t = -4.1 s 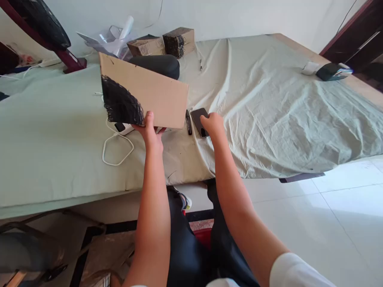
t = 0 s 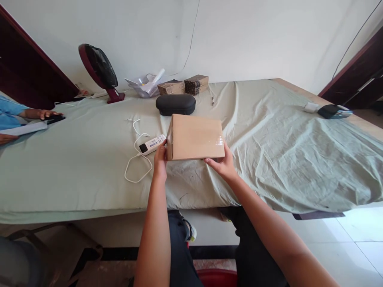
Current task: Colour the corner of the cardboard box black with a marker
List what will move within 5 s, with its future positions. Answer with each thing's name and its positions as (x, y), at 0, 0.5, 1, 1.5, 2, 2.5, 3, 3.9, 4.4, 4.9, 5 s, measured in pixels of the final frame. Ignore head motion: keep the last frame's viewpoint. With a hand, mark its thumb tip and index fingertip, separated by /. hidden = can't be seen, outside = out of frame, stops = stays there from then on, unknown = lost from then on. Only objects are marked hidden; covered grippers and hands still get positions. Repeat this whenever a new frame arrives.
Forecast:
cardboard box with blackened corner: (195, 138) (180, 147) (185, 149) (179, 140) (183, 137) (185, 150) (190, 150) (191, 148) (191, 140) (194, 135) (194, 134)
left hand: (163, 145)/(167, 142) (158, 149)/(163, 142) (155, 148)/(165, 137) (164, 151)/(158, 133) (156, 147)/(151, 137) (152, 148)/(159, 143) (159, 145)/(161, 139) (162, 146)/(159, 135) (168, 150)/(169, 144) (172, 150)/(166, 144) (171, 149)/(168, 148)
right hand: (204, 161)/(216, 128) (212, 167)/(203, 133) (212, 154)/(201, 142) (199, 158)/(203, 136) (206, 162)/(203, 137) (215, 146)/(223, 125) (220, 146)/(218, 131) (214, 148)/(214, 129) (212, 152)/(217, 127) (219, 145)/(229, 124) (218, 145)/(230, 123)

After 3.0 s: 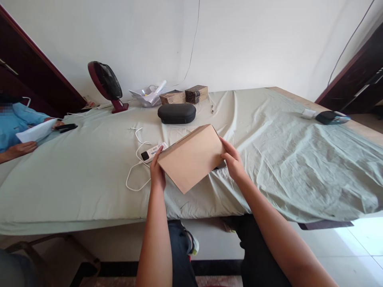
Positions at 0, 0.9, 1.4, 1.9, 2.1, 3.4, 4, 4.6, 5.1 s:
cardboard box with blackened corner: (191, 158) (191, 156) (191, 148) (194, 143) (195, 142) (193, 140) (193, 143) (197, 144) (197, 140)
left hand: (160, 153)/(162, 148) (163, 154)/(161, 143) (169, 158)/(170, 152) (172, 158)/(167, 152) (172, 157)/(169, 156) unknown
right hand: (220, 154)/(217, 139) (214, 155)/(213, 137) (212, 159)/(216, 135) (219, 153)/(228, 132) (217, 152)/(228, 131) (224, 146)/(217, 137) (221, 157)/(222, 144) (224, 146)/(224, 149) (216, 161)/(215, 144)

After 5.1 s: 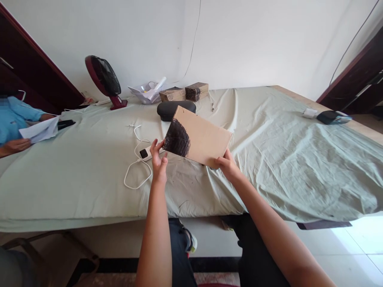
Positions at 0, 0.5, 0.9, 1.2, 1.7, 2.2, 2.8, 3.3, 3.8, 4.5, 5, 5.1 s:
cardboard box with blackened corner: (196, 138) (184, 144) (176, 148) (175, 149) (179, 155) (188, 153) (192, 150) (192, 149) (193, 149) (190, 149) (178, 146) (182, 146)
left hand: (164, 159)/(163, 143) (166, 156)/(149, 140) (155, 156)/(136, 138) (156, 153)/(145, 137) (163, 165)/(149, 135) (170, 165)/(165, 139) (175, 160)/(166, 138) (174, 159)/(167, 139) (172, 154)/(167, 139) (169, 157)/(164, 140) (162, 158)/(149, 140) (167, 158)/(150, 139)
right hand: (215, 160)/(215, 143) (213, 150)/(214, 142) (202, 158)/(202, 151) (200, 162)/(202, 156) (195, 178)/(196, 147) (205, 161)/(203, 143) (212, 148)/(203, 152) (215, 145)/(203, 147) (215, 143)/(204, 148) (210, 147)/(200, 146) (211, 145)/(202, 141) (215, 143)/(204, 140)

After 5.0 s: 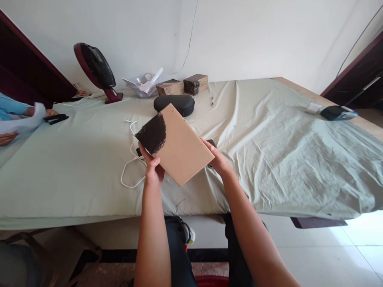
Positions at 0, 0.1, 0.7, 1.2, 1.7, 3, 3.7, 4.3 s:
cardboard box with blackened corner: (175, 144) (178, 144) (195, 146) (195, 146) (194, 145) (193, 144) (188, 145) (190, 146)
left hand: (158, 157)/(144, 138) (163, 158)/(145, 137) (162, 152)/(159, 147) (165, 154)/(161, 148) (164, 154)/(159, 148) (157, 152)/(159, 139) (169, 161)/(162, 140) (170, 155)/(161, 139)
right hand: (209, 145)/(199, 140) (213, 142)/(201, 138) (231, 136)/(220, 136) (227, 134)/(219, 137) (227, 133)/(217, 135) (225, 134)/(220, 126) (220, 136)/(214, 129) (221, 134)/(215, 130)

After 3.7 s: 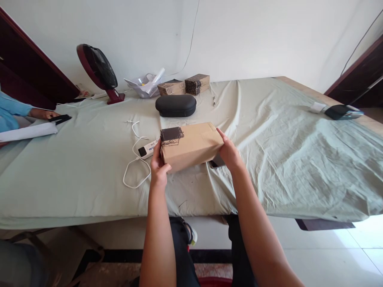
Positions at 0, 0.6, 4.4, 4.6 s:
cardboard box with blackened corner: (191, 146) (193, 146) hidden (173, 151)
black marker pen: hidden hidden (207, 135) (214, 145)
right hand: (223, 136)/(216, 129) (224, 134)/(218, 130) (207, 137)/(205, 136) (198, 136)/(193, 140)

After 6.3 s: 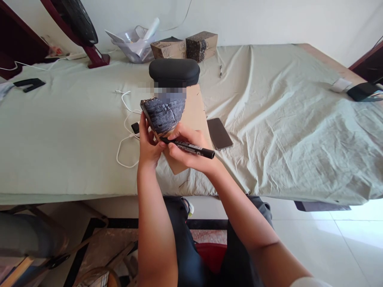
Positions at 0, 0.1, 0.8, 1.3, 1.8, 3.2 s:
cardboard box with blackened corner: (177, 128) (177, 127) (175, 128) (161, 126) hidden hidden
black marker pen: (189, 147) (189, 147) (237, 112) (223, 122) (219, 152) (206, 142)
black marker cap: (206, 140) (206, 140) (206, 140) (206, 140) (206, 140) (203, 131)
left hand: (162, 146)/(146, 111) (163, 145)/(146, 111) (165, 138)/(140, 110) (157, 138)/(125, 110) unknown
right hand: (169, 146)/(174, 144) (167, 147)/(172, 144) (219, 113)/(222, 98) (234, 114)/(220, 114) (212, 150)/(213, 145) (203, 140)/(205, 137)

